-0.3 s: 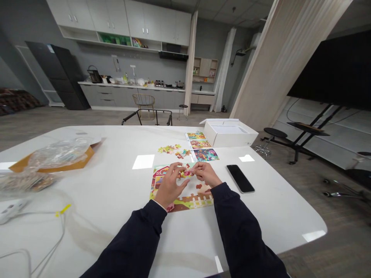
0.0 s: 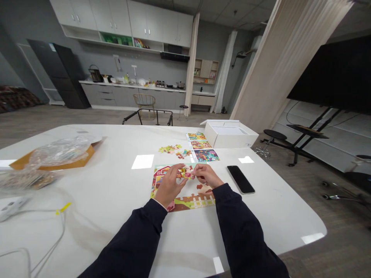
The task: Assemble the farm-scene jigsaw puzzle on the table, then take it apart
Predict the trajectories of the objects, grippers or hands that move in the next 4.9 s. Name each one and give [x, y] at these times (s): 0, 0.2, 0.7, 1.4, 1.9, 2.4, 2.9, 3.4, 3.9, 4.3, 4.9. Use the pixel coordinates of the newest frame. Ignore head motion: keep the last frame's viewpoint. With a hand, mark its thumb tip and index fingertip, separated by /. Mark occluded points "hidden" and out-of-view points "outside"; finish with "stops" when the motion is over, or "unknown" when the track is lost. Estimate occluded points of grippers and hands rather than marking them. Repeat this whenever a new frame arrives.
pink cow face puzzle piece: [187, 172] [188, 173] [188, 185] [188, 185] [188, 186] [188, 186] [188, 186] [190, 185] stops
red barn door puzzle piece: [180, 155] [180, 155] [180, 155] [180, 155] [180, 155] [180, 155] [179, 171] [177, 183] [179, 180] stops
left hand: [186, 177]/[185, 167] [186, 178]/[186, 170] [188, 188]/[190, 187] [184, 189]/[186, 180] [175, 162]/[175, 157] [180, 158]/[180, 152] [179, 179]/[179, 167] [174, 185]/[178, 181] [174, 187]/[180, 183] [176, 187]/[181, 185] [176, 188]/[183, 185]
right hand: [192, 173]/[196, 174] [193, 173]/[197, 174] [196, 176]/[200, 178] [197, 176]/[199, 178] [198, 175]/[199, 177] [199, 173]/[199, 173] [182, 173]/[188, 175] [188, 186]/[190, 178] [191, 188]/[193, 180] stops

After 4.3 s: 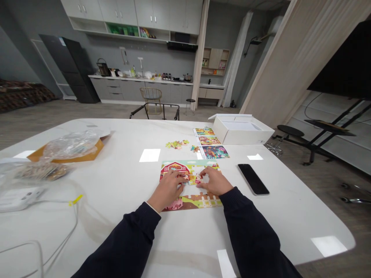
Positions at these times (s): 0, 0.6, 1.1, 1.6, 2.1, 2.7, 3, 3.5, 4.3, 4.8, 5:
light green puzzle piece: [170, 145] [170, 145] [170, 145] [170, 145] [171, 146] [195, 157] [205, 165] [197, 169] [196, 169] [200, 168] [207, 169]
left hand: [183, 185]/[189, 182] [184, 185]/[191, 182] [183, 186]/[191, 181] [185, 185]/[190, 179] [173, 149]/[171, 143] [193, 162]/[191, 153] [202, 169]/[205, 163] [193, 173]/[195, 168] [193, 174]/[194, 166] [196, 172]/[198, 166] [201, 173]/[204, 168]
right hand: [198, 185]/[201, 177] [199, 185]/[201, 177] [197, 182]/[199, 176] [194, 186]/[193, 182] [194, 184]/[193, 181] [202, 164]/[201, 162] [207, 162]/[205, 162] [205, 171]/[204, 166] [199, 179]/[200, 170] [224, 166]/[220, 162] [215, 170]/[215, 165]

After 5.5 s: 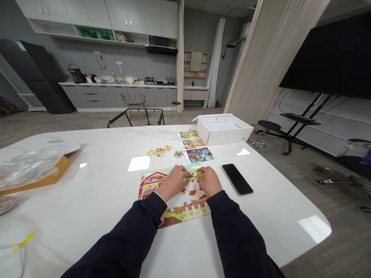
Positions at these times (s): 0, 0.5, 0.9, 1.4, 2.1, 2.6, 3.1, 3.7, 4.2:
teal farmer overalls puzzle piece: [179, 154] [179, 154] [179, 154] [179, 154] [176, 153] [173, 153] [168, 199] [170, 198] [171, 197]
left hand: [188, 180]/[193, 178] [187, 180]/[192, 179] [190, 182]/[194, 179] [161, 160]/[163, 155] [180, 156]/[177, 152] [177, 158]/[174, 150] [168, 208]/[172, 200] [168, 209]/[177, 208] [150, 176]/[153, 170]
right hand: [201, 176]/[198, 171] [200, 176]/[198, 171] [200, 176]/[197, 172] [199, 174]/[198, 172] [201, 168]/[200, 168] [200, 168]/[199, 169] [178, 191]/[175, 184] [180, 193]/[176, 189] [178, 187]/[177, 184]

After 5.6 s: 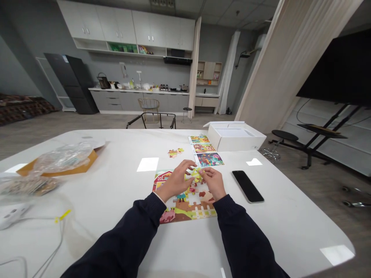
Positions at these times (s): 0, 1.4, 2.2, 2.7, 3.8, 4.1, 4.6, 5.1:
yellow-green puzzle piece: [196, 173] [190, 179] [191, 179] [185, 180] stops
tan and green puzzle piece: [173, 153] [173, 153] [173, 153] [173, 153] [175, 148] [184, 176] [179, 189] [178, 190]
left hand: [193, 177]/[198, 168] [187, 183]/[191, 182] [186, 182]/[190, 182] [173, 168]/[175, 162] [175, 152]/[175, 147] [178, 182]/[181, 172] [173, 198]/[174, 183] [173, 200]/[175, 184]
right hand: [198, 170]/[201, 173] [195, 183]/[194, 178] [195, 182]/[195, 179] [195, 180]/[194, 178] [198, 176]/[197, 176] [195, 176]/[195, 175] [184, 190]/[184, 186] [183, 193]/[186, 194]

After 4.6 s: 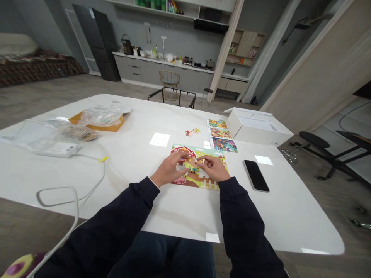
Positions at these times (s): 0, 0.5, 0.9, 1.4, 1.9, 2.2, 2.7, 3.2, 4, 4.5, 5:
tan and green puzzle piece: [193, 162] [192, 163] [191, 162] [190, 161] [192, 162] [197, 167] [204, 169] stops
left hand: [188, 167]/[191, 155] [187, 168]/[192, 156] [187, 168]/[193, 157] [187, 168]/[192, 156] [187, 168]/[192, 156] [194, 172]/[199, 165] [201, 176]/[204, 175] [199, 173]/[206, 163] [201, 177]/[202, 168] stops
right hand: [198, 163]/[197, 161] [196, 166]/[198, 168] [197, 165]/[198, 169] [217, 149]/[213, 162] [222, 148]/[216, 160] [216, 150]/[214, 161] [212, 156]/[212, 162] stops

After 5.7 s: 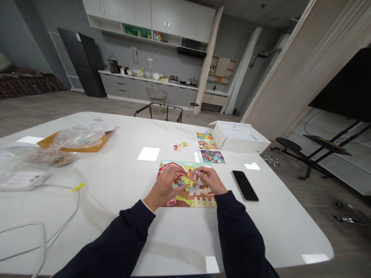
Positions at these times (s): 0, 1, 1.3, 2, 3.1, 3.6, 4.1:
tan and green puzzle piece: [191, 176] [170, 162] [167, 185] [168, 188] [168, 188] [170, 188] [171, 189]
left hand: [185, 183]/[185, 173] [168, 170]/[167, 161] [162, 188]/[167, 181] [166, 194]/[172, 188] [167, 194]/[173, 190] [169, 192]/[173, 190] [170, 156]/[171, 153]

